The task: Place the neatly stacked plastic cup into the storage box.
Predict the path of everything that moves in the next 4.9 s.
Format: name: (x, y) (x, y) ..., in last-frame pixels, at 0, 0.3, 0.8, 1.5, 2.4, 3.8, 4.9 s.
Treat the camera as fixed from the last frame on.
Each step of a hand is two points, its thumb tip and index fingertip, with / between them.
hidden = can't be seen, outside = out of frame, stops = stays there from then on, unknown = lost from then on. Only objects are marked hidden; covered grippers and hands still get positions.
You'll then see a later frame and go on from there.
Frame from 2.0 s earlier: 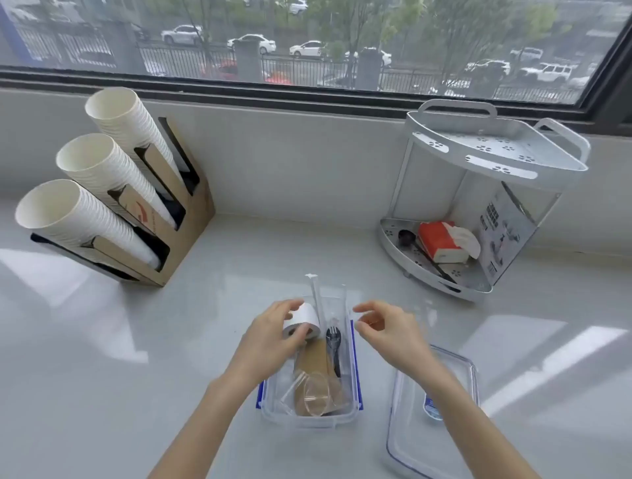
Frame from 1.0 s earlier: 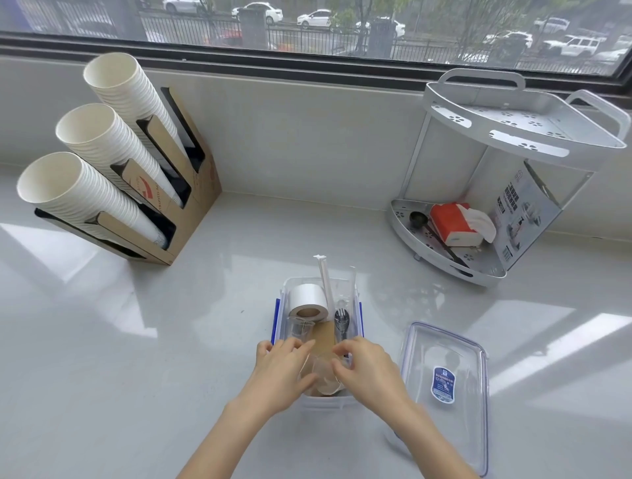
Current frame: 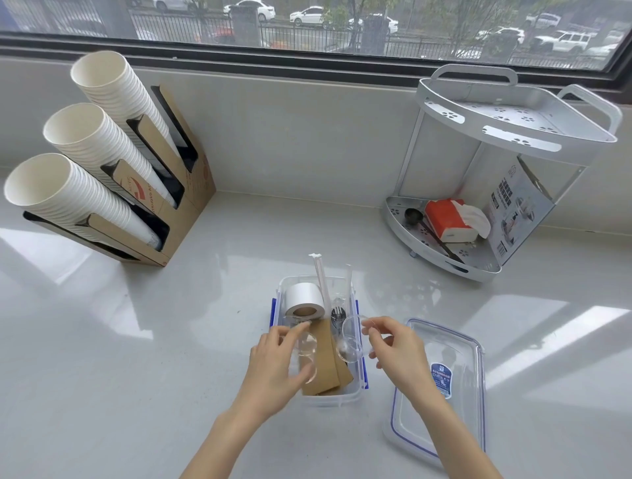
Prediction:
small clear plastic cup: (352, 338) (351, 318) (345, 314) (325, 345) (261, 317) (295, 326) (296, 348)
small clear plastic cup: (304, 358) (306, 328) (315, 333) (318, 352) (257, 323) (294, 334) (295, 353)
small clear plastic cup: (297, 328) (297, 328) (297, 328) (297, 328) (303, 318) (296, 319) (297, 343)
left hand: (314, 351)/(310, 313) (309, 336)/(296, 308) (324, 346)/(315, 317) (334, 367)/(328, 326) (269, 331)/(259, 310) (306, 336)/(300, 319) (306, 334)/(300, 315)
right hand: (372, 327)/(358, 322) (376, 311)/(362, 298) (368, 308)/(357, 298) (338, 324)/(317, 315) (304, 331)/(303, 332) (307, 326)/(296, 317) (308, 337)/(301, 331)

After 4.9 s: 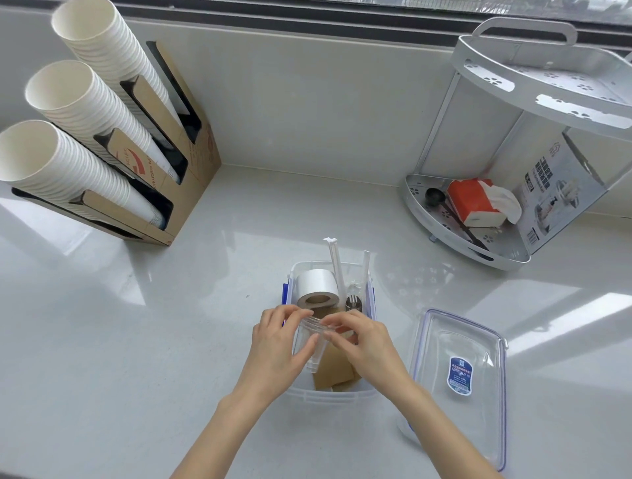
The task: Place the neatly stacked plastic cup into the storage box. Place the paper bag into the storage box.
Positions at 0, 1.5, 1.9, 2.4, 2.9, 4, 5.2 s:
small clear plastic cup: (311, 343) (305, 360) stops
small clear plastic cup: (310, 349) (305, 366) stops
small clear plastic cup: (312, 337) (305, 354) stops
flat brown paper bags: (335, 360) (327, 345) (340, 336) (349, 323) (339, 320) (374, 327) (368, 340)
left hand: (321, 328)/(315, 305) (309, 335)/(312, 322) (313, 341)/(313, 327) (331, 313)/(338, 309) (324, 310)/(324, 299) (361, 328)/(368, 313) (347, 337)/(353, 318)
right hand: (323, 330)/(316, 322) (341, 334)/(341, 310) (350, 314)/(345, 307) (361, 308)/(355, 292) (354, 310)/(358, 284) (381, 303)/(381, 319) (374, 319)/(373, 320)

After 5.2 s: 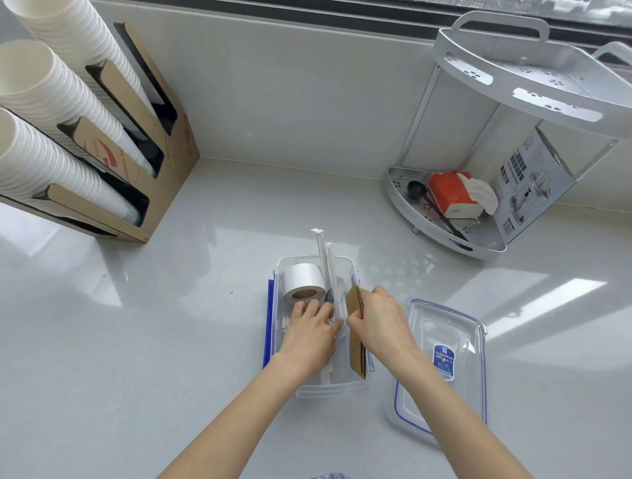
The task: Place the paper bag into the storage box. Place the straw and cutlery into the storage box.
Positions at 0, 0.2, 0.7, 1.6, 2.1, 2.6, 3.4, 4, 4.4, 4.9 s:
long white paper-wrapped straws: (324, 271) (324, 271) (324, 271) (324, 271) (324, 271) (324, 271) (324, 271) (327, 283) (326, 268) (319, 311)
short white paper-wrapped straw: (334, 277) (334, 277) (334, 277) (334, 277) (334, 277) (334, 277) (334, 277) (345, 246) (358, 230) (339, 293)
black plastic fork and white spoon: (330, 298) (330, 299) (333, 301) (331, 317) stops
left hand: (334, 330)/(340, 311) (334, 331)/(341, 311) (337, 328)/(344, 312) (301, 281)/(297, 258) (296, 273)/(301, 258) (287, 277)/(296, 266) (325, 249)/(319, 234) (326, 246)/(325, 250) (322, 225)/(324, 224) (319, 271)/(330, 280)
right hand: (360, 310)/(359, 312) (354, 312)/(357, 287) (346, 313)/(359, 279) (318, 283)/(314, 265) (313, 277)/(317, 279) (311, 278)/(320, 278) (338, 245)/(343, 231) (345, 247)/(335, 243) (351, 228)/(342, 224) (329, 255)/(322, 252)

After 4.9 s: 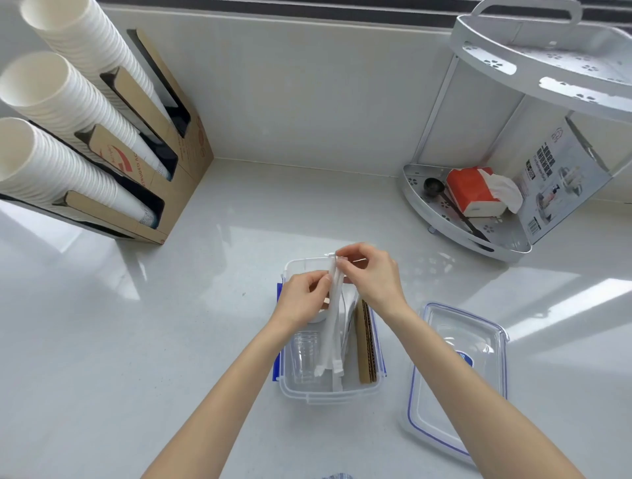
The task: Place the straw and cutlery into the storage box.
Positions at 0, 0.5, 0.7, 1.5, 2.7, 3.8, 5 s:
long white paper-wrapped straws: (329, 316) (309, 317) (307, 318) (304, 320) (347, 332) (343, 336) (337, 343)
short white paper-wrapped straw: (336, 316) (312, 318) (311, 320) (308, 322) (348, 335) (348, 343) hidden
black plastic fork and white spoon: (347, 322) (347, 322) (343, 314) (337, 313) (370, 291) (367, 294) (347, 318)
left hand: (329, 275)/(340, 283) (312, 280)/(319, 281) (311, 283)/(317, 285) (308, 284)/(314, 286) (345, 298)/(338, 283) (341, 327)/(340, 322) (328, 329)/(338, 321)
right hand: (340, 259)/(333, 255) (351, 286)/(346, 286) (351, 317)/(344, 302) (341, 313)/(342, 295) (371, 296)/(369, 281) (362, 300)/(364, 286) (347, 327)/(345, 312)

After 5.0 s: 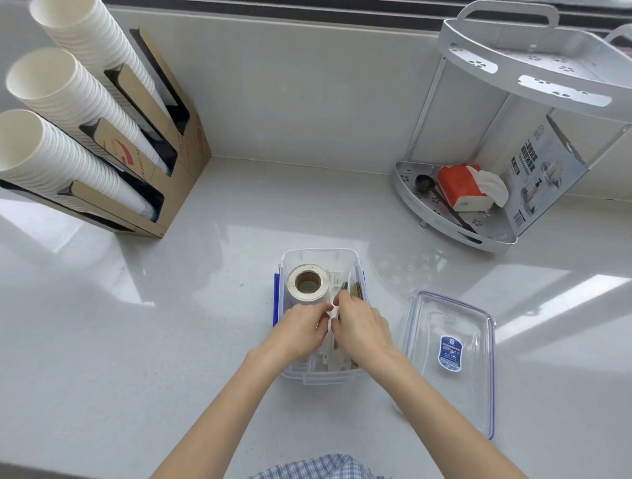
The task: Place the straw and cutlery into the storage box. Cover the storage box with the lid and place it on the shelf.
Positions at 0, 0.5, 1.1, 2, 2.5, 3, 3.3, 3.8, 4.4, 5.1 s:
clear lid with blue seal and label: (447, 361) (447, 361) (447, 361) (447, 361) (447, 361) (448, 364) (443, 361) (439, 309) (329, 307) (328, 309)
black plastic fork and white spoon: (342, 303) (338, 308) (345, 320) stops
left hand: (323, 314)/(333, 308) (318, 302)/(328, 296) (307, 327)/(300, 308) (304, 310)/(297, 289) (379, 299)/(380, 281) (438, 363)/(401, 325) (433, 351)/(402, 324) (404, 302)/(391, 279) (291, 305)/(301, 304) (290, 307)/(282, 292)
right hand: (341, 312)/(339, 299) (351, 304)/(340, 292) (362, 309)/(365, 305) (383, 312)/(381, 316) (469, 329)/(466, 321) (479, 358)/(496, 347) (482, 359)/(487, 358) (481, 302)/(480, 293) (369, 300)/(371, 278) (366, 305)/(370, 284)

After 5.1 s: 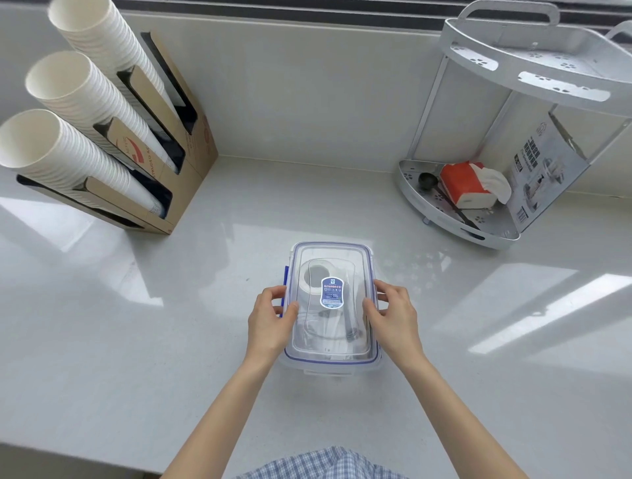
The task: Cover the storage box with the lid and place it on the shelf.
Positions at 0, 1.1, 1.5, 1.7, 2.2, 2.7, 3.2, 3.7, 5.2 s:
clear plastic storage box with blue latches: (330, 314) (330, 314) (330, 314) (330, 314) (330, 314) (330, 314) (330, 314) (329, 312) (349, 291)
clear lid with blue seal and label: (331, 302) (331, 302) (330, 302) (330, 302) (330, 302) (330, 302) (330, 302) (330, 302) (350, 277)
white label roll: (316, 278) (316, 278) (316, 278) (316, 278) (316, 278) (316, 278) (316, 278) (317, 278) (332, 254)
black plastic fork and white spoon: (348, 318) (348, 318) (348, 318) (348, 318) (348, 318) (348, 318) (348, 318) (348, 316) (369, 292)
left hand: (294, 299)/(286, 285) (291, 299)/(285, 289) (292, 297)/(288, 289) (292, 297)/(289, 289) (291, 298)/(292, 292) (292, 297)/(291, 288) (295, 302)/(271, 298) (294, 300)/(293, 291) (312, 271)/(305, 258)
right hand: (368, 298)/(373, 279) (368, 298)/(371, 314) (369, 296)/(371, 311) (367, 297)/(371, 293) (369, 295)/(375, 296) (369, 297)/(374, 296) (367, 297)/(374, 294) (366, 297)/(374, 293) (393, 271)/(391, 273)

